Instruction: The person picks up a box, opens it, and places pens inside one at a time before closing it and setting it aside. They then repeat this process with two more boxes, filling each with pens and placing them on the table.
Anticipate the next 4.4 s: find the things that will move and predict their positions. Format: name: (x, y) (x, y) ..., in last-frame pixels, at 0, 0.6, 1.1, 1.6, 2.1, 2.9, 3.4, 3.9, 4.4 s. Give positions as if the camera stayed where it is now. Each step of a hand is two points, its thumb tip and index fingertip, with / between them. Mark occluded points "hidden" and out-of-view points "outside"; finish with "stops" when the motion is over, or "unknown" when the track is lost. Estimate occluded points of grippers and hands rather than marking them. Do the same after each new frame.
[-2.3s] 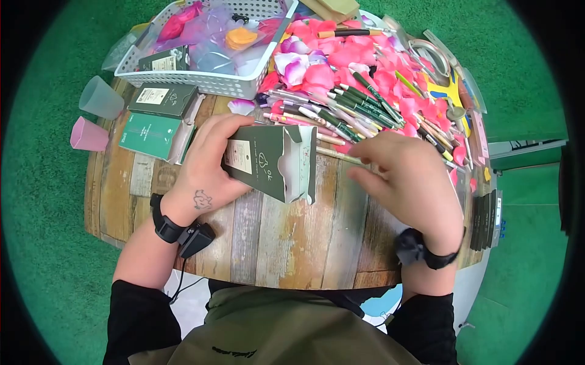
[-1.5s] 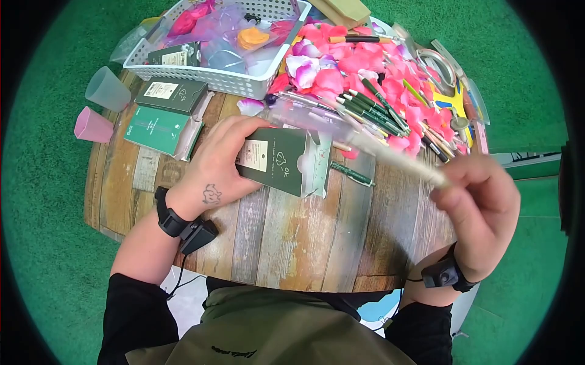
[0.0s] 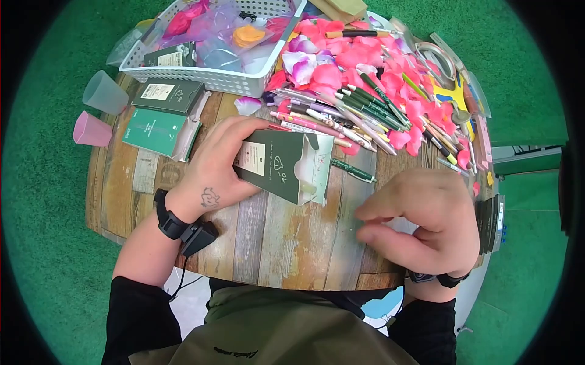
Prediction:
dark green pen box: (282, 164) (280, 164) (281, 161) (281, 162) (282, 164) (270, 141) (274, 144) (285, 162) (297, 182)
dark green pen: (350, 170) (350, 167) (378, 188) (322, 171) (309, 176) (288, 148) (296, 152) (308, 171) hidden
pale lilac pen: (364, 129) (364, 129) (364, 129) (364, 129) (364, 129) (367, 131) (361, 170) (343, 164) (345, 185)
left hand: (267, 173)/(267, 124) (267, 172)/(268, 123) (266, 172)/(269, 125) (268, 173)/(270, 124) (267, 173)/(270, 126) (259, 167)/(253, 113) (255, 156)/(255, 113) (255, 169)/(266, 125) (267, 186)/(285, 143)
right hand: (370, 229)/(371, 218) (378, 177)/(378, 169) (444, 192)/(439, 176) (373, 192)/(366, 164) (349, 200)/(338, 185) (388, 157)/(391, 145) (409, 170)/(397, 159) (387, 175)/(382, 163) (358, 199)/(345, 179)

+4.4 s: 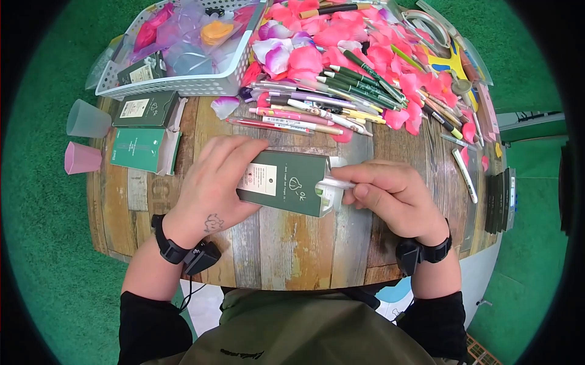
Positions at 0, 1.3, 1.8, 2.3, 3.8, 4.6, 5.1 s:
white patterned pen: (327, 115) (325, 115) (335, 118) (335, 117) (350, 169) (365, 165) (359, 165)
right hand: (352, 196)/(335, 175) (369, 138)/(374, 130) (379, 134)/(377, 124) (379, 135)/(376, 126) (407, 149)/(403, 145) (420, 145)/(416, 140) (414, 144)/(410, 141)

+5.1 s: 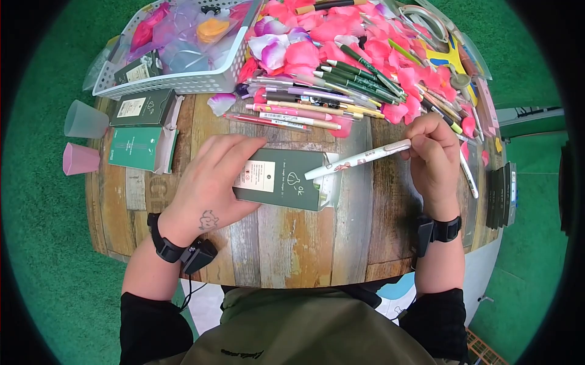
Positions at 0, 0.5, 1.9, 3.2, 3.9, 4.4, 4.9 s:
white patterned pen: (358, 160) (348, 167) (315, 182) stops
right hand: (414, 138)/(409, 134) (400, 143)/(395, 140) (356, 166)/(355, 162) stops

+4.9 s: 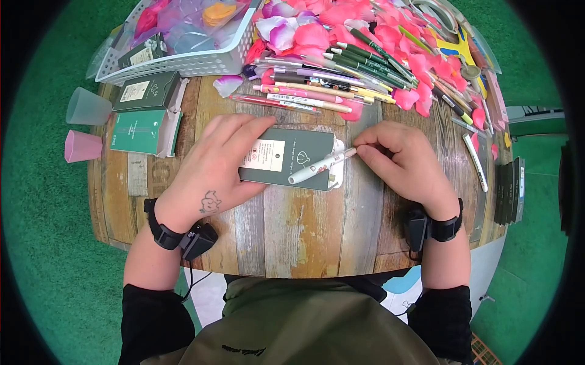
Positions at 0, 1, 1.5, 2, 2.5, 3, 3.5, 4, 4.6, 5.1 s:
dark green pen box: (288, 158) (287, 155) (287, 157) (286, 157) (279, 141) (278, 146) (285, 180) (278, 195) (297, 180) (294, 169)
dark green pen: hidden hidden hidden hidden hidden hidden (309, 196) (298, 216) (315, 195) hidden
white patterned pen: (322, 166) (320, 163) (321, 163) (322, 168) (340, 128) (356, 140) (343, 176) (331, 201) hidden hidden
left hand: (252, 179)/(269, 121) (255, 177)/(270, 120) (256, 176)/(270, 120) (256, 175)/(270, 121) (251, 162)/(254, 109) (253, 164)/(254, 113) (271, 188)/(273, 131) (278, 207)/(288, 145) (276, 184)/(280, 122) (298, 200)/(290, 122)
right hand: (367, 151)/(364, 147) (365, 153)/(363, 147) (366, 157)/(361, 148) (363, 161)/(357, 149) (385, 148)/(375, 136) (377, 153)/(368, 138) (358, 193)/(359, 176) (347, 217)/(353, 203) (331, 246)/(335, 134) (348, 191)/(336, 121)

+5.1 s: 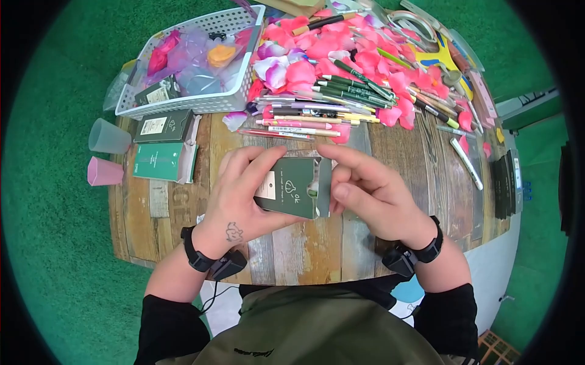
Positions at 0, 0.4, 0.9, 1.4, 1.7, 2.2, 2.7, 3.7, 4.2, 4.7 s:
dark green pen box: (291, 186) (291, 183) (290, 185) (285, 175) (284, 175) (294, 190) (293, 192) (285, 185) (283, 182) (244, 188)
dark green pen: hidden hidden hidden hidden hidden hidden hidden (307, 195) (303, 192) (258, 213)
left hand: (298, 213)/(285, 149) (294, 207)/(278, 152) (295, 208)/(281, 155) (291, 201)/(275, 144) (289, 201)/(273, 144) (300, 218)/(284, 154) (305, 217)/(291, 154) (283, 198)/(272, 147) (288, 193)/(275, 145) (278, 196)/(255, 146)
right hand: (332, 200)/(319, 146) (326, 185)/(330, 151) (318, 194)/(328, 185) (319, 195)/(324, 178) (323, 190)/(327, 177) (326, 208)/(333, 194) (319, 214)/(314, 178) (327, 209)/(327, 197) (327, 210)/(328, 196) (329, 224)/(340, 210)

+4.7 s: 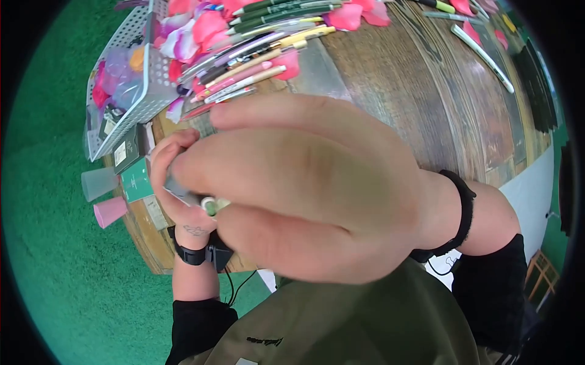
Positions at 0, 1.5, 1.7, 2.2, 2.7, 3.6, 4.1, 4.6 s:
dark green pen box: (183, 189) (237, 180) (233, 185) (218, 165) (230, 165) (221, 153) (215, 144) (260, 184)
pale cream-green pen: (220, 204) outside stops
dark green pen: (210, 208) (280, 200) hidden hidden hidden hidden hidden hidden
left hand: (230, 177)/(175, 139) (255, 193)/(206, 136) (255, 199)/(192, 140) (241, 181)/(197, 129) (239, 183)/(202, 133) (229, 170)/(185, 130) (234, 168)/(187, 121) (269, 199)/(219, 145)
right hand: (248, 224)/(246, 205) (259, 174)/(216, 117) (301, 45)/(292, 17) (262, 182)/(214, 104) (276, 201)/(226, 116) (254, 148)/(256, 126) (249, 173)/(220, 111) (313, 217)/(263, 173)

